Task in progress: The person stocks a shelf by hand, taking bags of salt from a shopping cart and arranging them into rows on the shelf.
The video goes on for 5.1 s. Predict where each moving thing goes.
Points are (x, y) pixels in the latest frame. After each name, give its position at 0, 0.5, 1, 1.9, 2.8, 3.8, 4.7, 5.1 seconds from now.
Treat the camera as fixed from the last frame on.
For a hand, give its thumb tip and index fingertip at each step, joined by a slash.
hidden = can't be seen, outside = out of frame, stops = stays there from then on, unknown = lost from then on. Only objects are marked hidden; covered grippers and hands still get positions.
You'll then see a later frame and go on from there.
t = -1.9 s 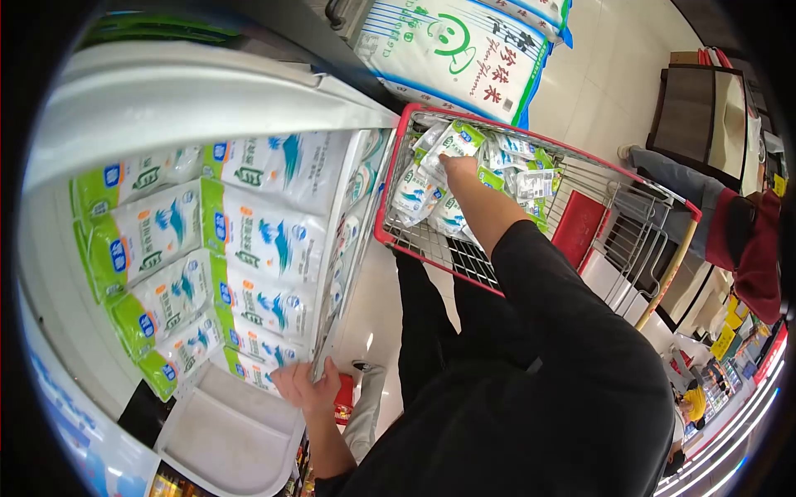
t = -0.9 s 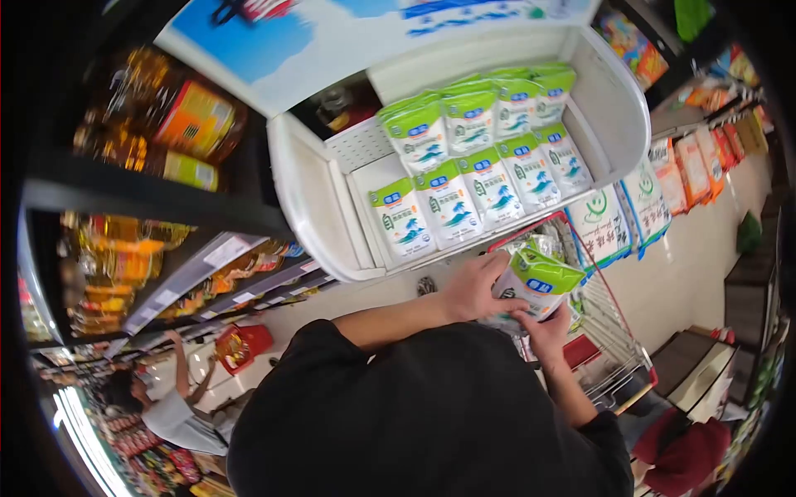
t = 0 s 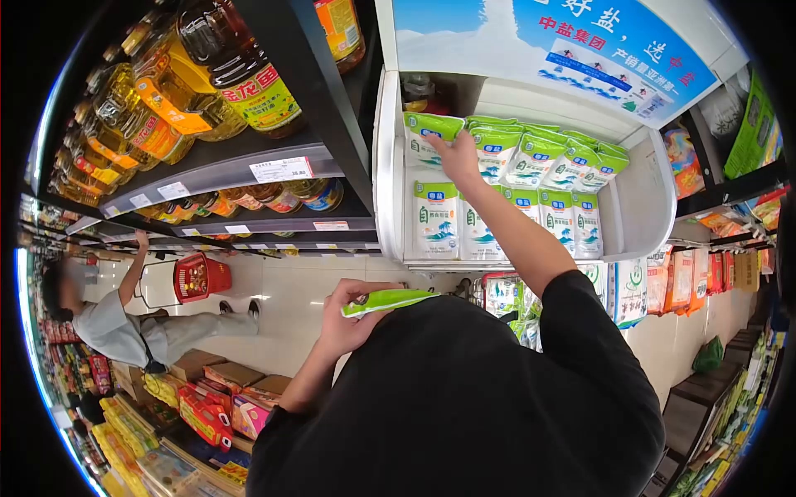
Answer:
green and white salt bag: (389, 302) (387, 305) (391, 301) (383, 301) (405, 285) (431, 146) stops
left hand: (389, 305)/(373, 288) (385, 308)/(366, 295) (386, 309)/(367, 293) (378, 312)/(362, 295) (401, 297)/(382, 276) (367, 288)/(361, 270) (372, 278)/(367, 261) (411, 294)/(413, 284)
right hand: (427, 137)/(434, 137) (428, 137)/(440, 139) (429, 159)/(441, 157) (434, 165)/(449, 159) (448, 265)/(429, 255) (436, 136)/(437, 129) (432, 165)/(425, 151) (456, 235)/(459, 225)

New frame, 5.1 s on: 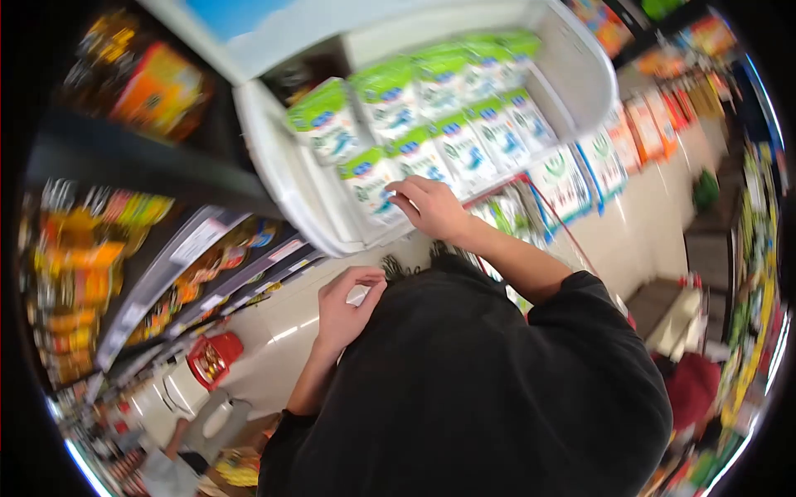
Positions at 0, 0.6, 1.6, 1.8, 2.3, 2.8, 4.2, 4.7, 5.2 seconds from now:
green and white salt bag: hidden hidden (511, 222) (546, 273) (546, 312) (548, 283) (483, 241) (493, 234) (488, 235)
green and white salt bag: hidden hidden (528, 238) (528, 238) (505, 250) (562, 252) (338, 123) (340, 129) (342, 128)
left hand: (382, 283)/(378, 272) (494, 242)/(492, 233) (510, 234)/(511, 215) (539, 285)/(551, 264) (502, 257)/(503, 246) (559, 251)/(561, 236) (334, 112)/(334, 93) (333, 96)/(334, 93) (351, 107)/(350, 107)
right hand: (396, 200)/(393, 188) (527, 295)/(528, 294) (534, 281)/(533, 280) (544, 269)/(538, 269) (547, 309)/(544, 307) (541, 294)/(539, 282) (485, 250)/(480, 240) (494, 243)/(490, 235) (491, 243)/(486, 234)

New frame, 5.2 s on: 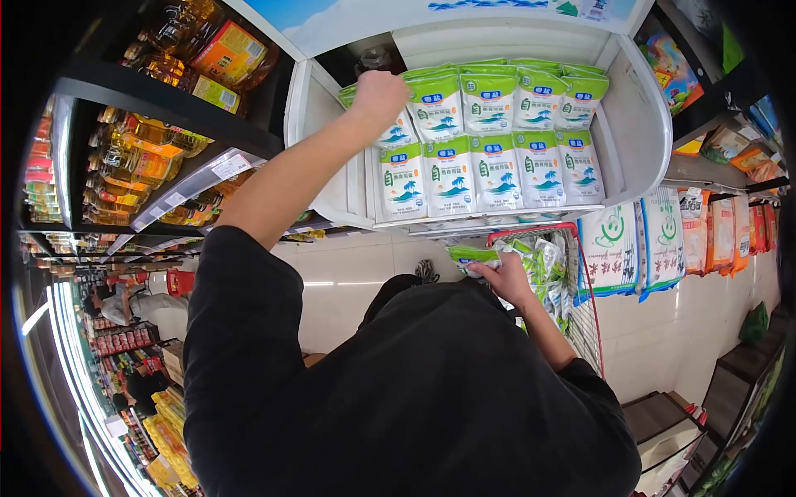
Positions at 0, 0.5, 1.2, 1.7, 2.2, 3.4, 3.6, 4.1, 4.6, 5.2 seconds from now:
green and white salt bag: (474, 258) (433, 229) (385, 154) (412, 148) (424, 177) (397, 182) (390, 176) stops
left hand: (389, 100)/(389, 100) (378, 92)/(379, 92) (374, 85)/(375, 84) (373, 94)/(375, 87) (383, 96)/(381, 82) (388, 219)/(395, 216) (369, 232)/(380, 233) (347, 261)/(356, 263) (369, 267)/(376, 265) (463, 232)/(468, 194)
right hand: (471, 267)/(475, 257) (434, 239)/(433, 216) (373, 158)/(382, 139) (402, 147)/(406, 147) (417, 171)/(419, 167) (394, 157)/(399, 151) (386, 153)/(397, 148) (375, 185)/(374, 159) (397, 223)/(398, 199) (496, 352)/(512, 346)

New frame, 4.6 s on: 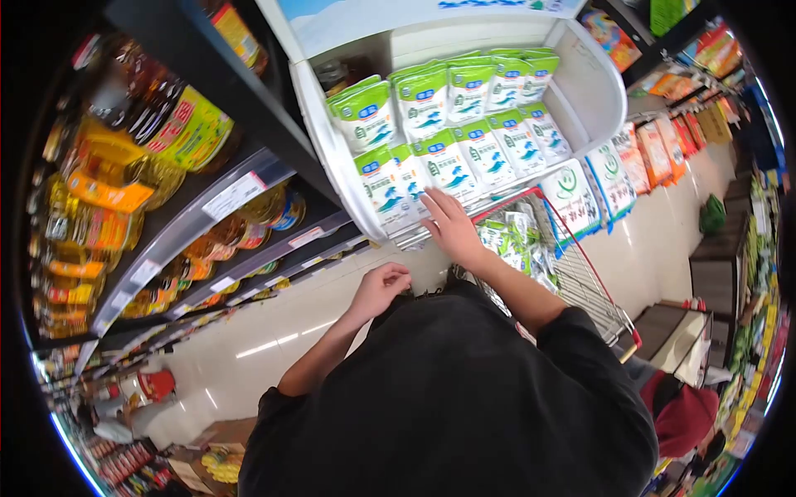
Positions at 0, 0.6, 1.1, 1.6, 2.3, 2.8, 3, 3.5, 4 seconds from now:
green and white salt bag: hidden hidden hidden hidden (557, 263) (541, 223) (512, 200) (431, 164) (427, 168)
green and white salt bag: hidden hidden (522, 288) (528, 267) (554, 272) (562, 232) (534, 219) (542, 216) (529, 215)
left hand: (408, 277)/(409, 274) (479, 214)/(476, 178) (485, 207)/(491, 177) (481, 212)/(490, 179) (488, 228)/(504, 192) (543, 256)/(549, 231) (526, 235)/(530, 214) (438, 171)/(400, 149) (457, 190)/(434, 159)
right hand: (425, 222)/(424, 196) (535, 313)/(546, 302) (527, 297)/(527, 297) (523, 264)/(532, 247) (552, 270)/(553, 267) (565, 247)/(620, 232) (531, 233)/(527, 222) (550, 222)/(544, 217) (537, 218)/(532, 213)

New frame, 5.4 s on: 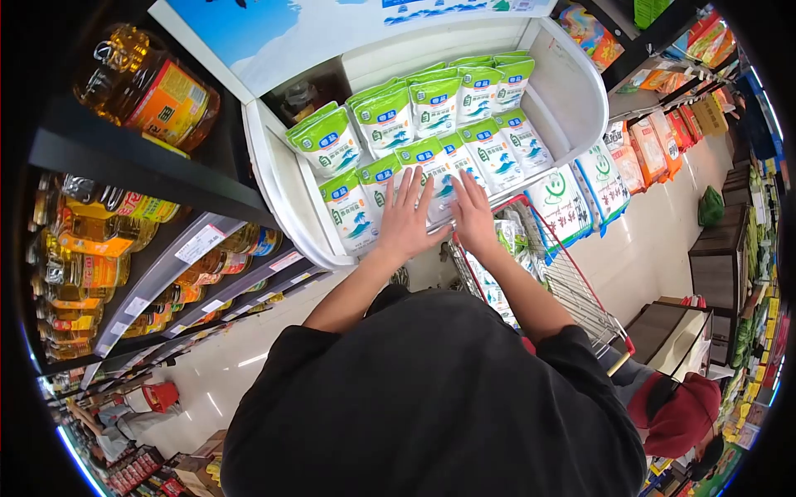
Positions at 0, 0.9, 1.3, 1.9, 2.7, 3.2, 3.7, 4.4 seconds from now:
green and white salt bag: (432, 175) hidden hidden hidden (452, 164) stops
green and white salt bag: hidden hidden (525, 264) (535, 263) (491, 168) (472, 157) (494, 160) hidden
green and white salt bag: hidden (516, 309) (522, 274) (521, 276) (548, 254) (540, 254) (540, 241) (477, 169)
left hand: (448, 226)/(431, 179) (468, 220)/(479, 181) (470, 218)/(476, 181) (482, 220)/(475, 179) (487, 169)/(483, 168) (494, 179)/(487, 149) (541, 229)/(543, 216) (501, 154)/(484, 136)
right hand: (450, 207)/(451, 180) (514, 301)/(516, 303) (536, 262)/(527, 263) (526, 272)/(520, 276) (540, 264)/(534, 260) (531, 274)/(527, 272) (537, 267)/(530, 263) (564, 270)/(561, 275)

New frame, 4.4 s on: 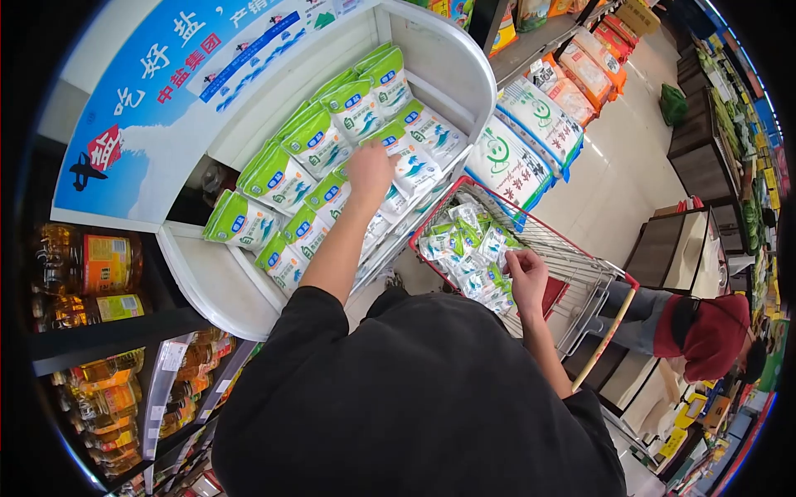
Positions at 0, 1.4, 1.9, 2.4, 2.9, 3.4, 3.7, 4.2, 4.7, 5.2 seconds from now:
green and white salt bag: hidden (482, 280) (482, 280) (490, 270) (473, 276) (425, 296) (442, 285) (430, 141) (408, 153) (410, 162)
green and white salt bag: hidden hidden hidden hidden (558, 234) (485, 277) (489, 278) (527, 293) (517, 298) (500, 260)
left hand: (400, 161)/(378, 149) (447, 188)/(457, 161) (446, 186)/(455, 160) (452, 186)/(457, 160) (502, 238)/(492, 235) (455, 268)/(438, 256) (465, 258)/(453, 244) (421, 124)/(417, 114) (414, 131)/(406, 134) (441, 155)/(439, 125)
right hand: (508, 253)/(507, 258) (518, 279)/(521, 275) (521, 264)/(519, 263) (508, 261)/(504, 253) (536, 260)/(534, 250) (486, 273)/(497, 264) (491, 279)/(496, 276) (535, 296)/(542, 296) (525, 306)/(534, 303) (514, 273)/(523, 260)

